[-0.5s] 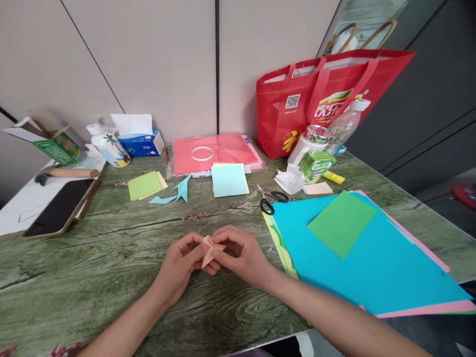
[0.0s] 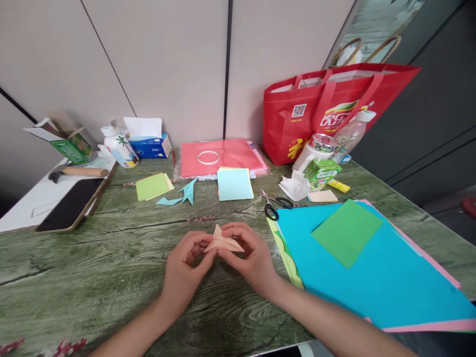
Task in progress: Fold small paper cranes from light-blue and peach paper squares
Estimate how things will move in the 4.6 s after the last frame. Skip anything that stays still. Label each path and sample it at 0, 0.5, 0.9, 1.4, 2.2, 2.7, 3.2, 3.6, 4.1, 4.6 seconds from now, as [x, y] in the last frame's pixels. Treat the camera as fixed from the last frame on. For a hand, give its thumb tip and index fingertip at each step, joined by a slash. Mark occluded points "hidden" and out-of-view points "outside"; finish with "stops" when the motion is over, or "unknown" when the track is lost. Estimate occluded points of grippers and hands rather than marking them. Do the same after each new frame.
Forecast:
peach folded paper crane: [221, 242] [219, 244] [223, 248] [220, 255] [220, 248] [218, 252] [218, 256] stops
left hand: [214, 250]/[215, 242] [215, 251]/[220, 248] [215, 250]/[215, 252] [215, 252]/[220, 251] [216, 250]/[215, 250] [216, 255]/[219, 258] [216, 260]/[220, 262] stops
right hand: [221, 251]/[223, 237] [219, 253]/[217, 246] [219, 252]/[219, 246] [220, 250]/[221, 247] [220, 253]/[222, 246] [220, 254]/[221, 252] [219, 258]/[220, 258] stops

